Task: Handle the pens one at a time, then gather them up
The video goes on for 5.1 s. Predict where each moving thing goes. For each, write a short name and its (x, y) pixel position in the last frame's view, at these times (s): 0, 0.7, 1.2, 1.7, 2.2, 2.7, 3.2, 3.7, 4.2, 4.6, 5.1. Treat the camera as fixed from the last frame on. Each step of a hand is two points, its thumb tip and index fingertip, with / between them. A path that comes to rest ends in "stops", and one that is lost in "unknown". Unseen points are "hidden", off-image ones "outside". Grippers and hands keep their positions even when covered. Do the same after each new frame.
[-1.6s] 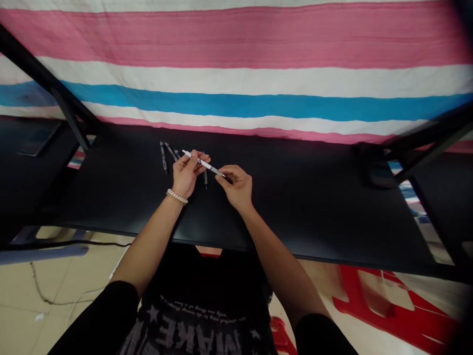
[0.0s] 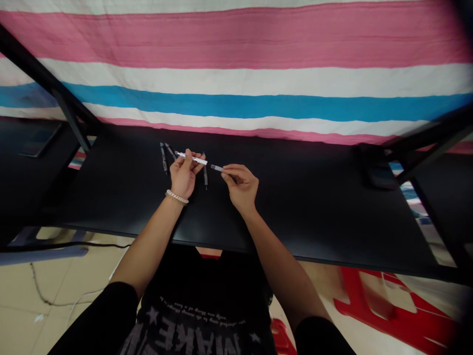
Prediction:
white pen: (195, 160) (201, 162) (202, 163) (202, 161) (203, 161) (202, 163) (201, 163) (202, 163) (191, 179) (195, 166) (197, 163)
left hand: (190, 148)/(194, 156) (195, 149)/(198, 156) (196, 150)/(199, 157) (194, 149)/(198, 157) (196, 149)/(199, 157) (196, 149)/(199, 157) (198, 149)/(200, 158) (198, 149)/(202, 157) (180, 152)/(184, 172) (201, 160)/(190, 161) (201, 166)/(203, 155)
right hand: (222, 172)/(222, 172) (221, 173)/(221, 173) (219, 173)/(220, 172) (215, 173)/(221, 165) (217, 171)/(218, 172) (216, 172)/(217, 173) (218, 170)/(218, 175) (218, 172)/(217, 181) (218, 171)/(215, 182) (206, 187)/(207, 179) (210, 186)/(210, 187)

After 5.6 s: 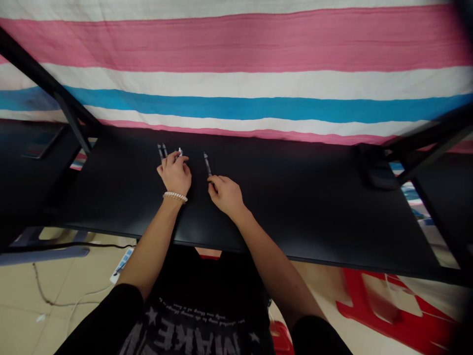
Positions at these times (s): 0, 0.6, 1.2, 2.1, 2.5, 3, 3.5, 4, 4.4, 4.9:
white pen: (181, 164) (178, 154) stops
dark translucent pen: (208, 169) (209, 166) (202, 164) (203, 163) (202, 163) (204, 164) (204, 164) (202, 165) (203, 167) (194, 181)
left hand: (184, 166)/(190, 160) (202, 161)/(198, 155) (197, 154)/(194, 155) (196, 154)/(194, 156) (197, 154)/(195, 156) (199, 154)/(196, 157) (196, 154)/(193, 156) (197, 155)/(194, 153) (196, 152)/(194, 154) (180, 153)/(185, 164)
right hand: (211, 184)/(207, 182) (215, 178)/(213, 174) (216, 172)/(211, 174) (215, 174)/(215, 172) (216, 173)/(215, 168) (217, 175)/(218, 172) (214, 173)/(216, 172) (211, 175)/(210, 177) (213, 175)/(211, 181) (208, 179)/(208, 185)

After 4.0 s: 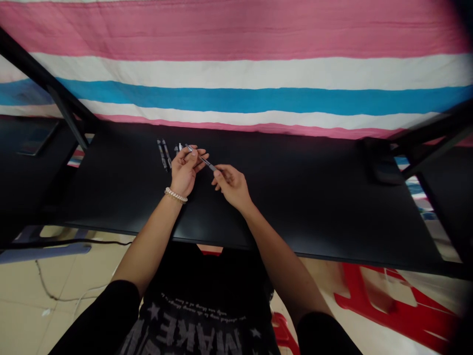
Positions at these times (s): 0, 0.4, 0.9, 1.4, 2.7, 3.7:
white pen: (180, 148) (180, 148) (180, 148) (180, 148) (193, 151) (214, 146)
dark translucent pen: (205, 161) (205, 162) (196, 177) (206, 163) (200, 150) (208, 149)
dark translucent pen: (162, 155) (162, 155) (162, 155) (162, 155) hidden (206, 148)
dark translucent pen: (167, 154) (167, 154) (167, 154) (167, 154) hidden (206, 149)
dark gray pen: (176, 150) (176, 150) (176, 150) (176, 150) (189, 149) (208, 149)
left hand: (199, 150)/(196, 148) (198, 147)/(196, 150) (182, 149)/(187, 160) (198, 148)/(204, 157) (199, 159)/(183, 147) (216, 150)/(204, 141)
right hand: (214, 171)/(212, 173) (216, 171)/(213, 177) (211, 175)/(211, 181) (210, 184)/(207, 172) (206, 164)/(205, 162) (225, 151)/(220, 148)

